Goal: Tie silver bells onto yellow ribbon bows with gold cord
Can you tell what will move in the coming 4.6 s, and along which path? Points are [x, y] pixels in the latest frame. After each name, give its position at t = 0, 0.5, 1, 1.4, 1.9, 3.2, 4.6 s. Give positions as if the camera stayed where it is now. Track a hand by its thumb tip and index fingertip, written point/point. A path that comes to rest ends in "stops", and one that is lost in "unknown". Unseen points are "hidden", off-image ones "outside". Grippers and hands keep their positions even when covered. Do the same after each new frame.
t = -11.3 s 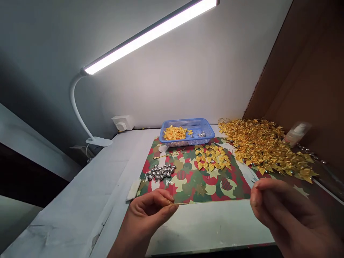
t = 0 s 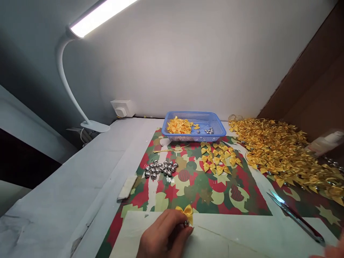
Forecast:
yellow ribbon bow: hidden [188, 218] [189, 206] [194, 208] [196, 210] [200, 223] [200, 218]
small silver bell: hidden [186, 228] [189, 213] hidden hidden [199, 243] hidden
thin pale yellow thread: hidden hidden [204, 228] [201, 219] hidden hidden hidden

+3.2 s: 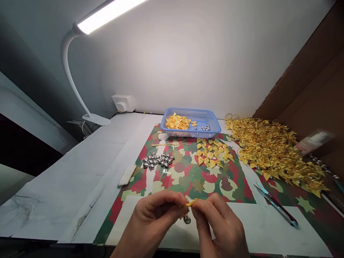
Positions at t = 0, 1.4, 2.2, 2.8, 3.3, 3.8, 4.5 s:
yellow ribbon bow: [190, 204] [190, 200] [187, 207] [187, 217] [185, 220] [186, 222] [192, 231]
small silver bell: [187, 219] hidden [183, 213] [186, 230] [186, 229] [189, 232] [188, 238]
left hand: [188, 207]/[187, 206] [183, 213]/[192, 210] [183, 204]/[186, 207] [188, 215]/[186, 221] [196, 232]/[190, 204] [196, 239]/[197, 222] [198, 247]/[197, 237]
right hand: [199, 208]/[191, 213] [197, 210]/[191, 201] [247, 175]/[241, 179] [190, 216]/[192, 232] [190, 211]/[192, 233] [189, 221]/[199, 237] [196, 215]/[196, 230]

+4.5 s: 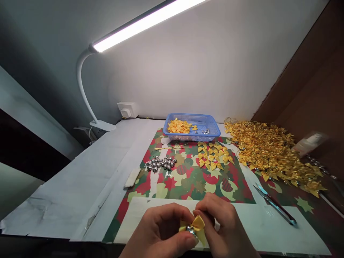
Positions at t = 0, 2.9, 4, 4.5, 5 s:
yellow ribbon bow: [196, 225] [189, 217] [188, 214] [189, 224] [189, 214]
small silver bell: [192, 231] [191, 223] [189, 222] [184, 225] hidden
right hand: [199, 212]/[199, 226] [196, 209]/[197, 229] [195, 211]/[196, 232] [191, 225]/[186, 218] [192, 216]/[195, 226]

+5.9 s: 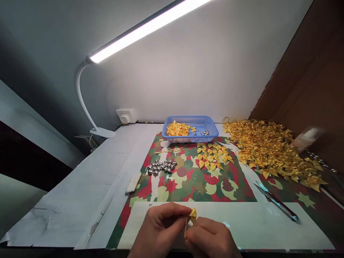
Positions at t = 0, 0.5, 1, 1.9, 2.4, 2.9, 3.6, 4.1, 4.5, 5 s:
thin pale yellow thread: [186, 228] [197, 205] [207, 213] hidden hidden [209, 209] hidden hidden hidden hidden
short gold cord: hidden hidden hidden [177, 146] [178, 145] [186, 159] [190, 188] [199, 218] [199, 216] [194, 224]
left hand: [189, 217]/[195, 214] [187, 207]/[195, 207] [164, 193]/[170, 188] [176, 146]/[175, 143] [179, 148]/[178, 143] [187, 164]/[189, 171] [185, 203]/[189, 204] [195, 228]/[204, 230] unknown
right hand: [189, 234]/[190, 257] [205, 205]/[194, 197] [217, 195]/[211, 185] unknown

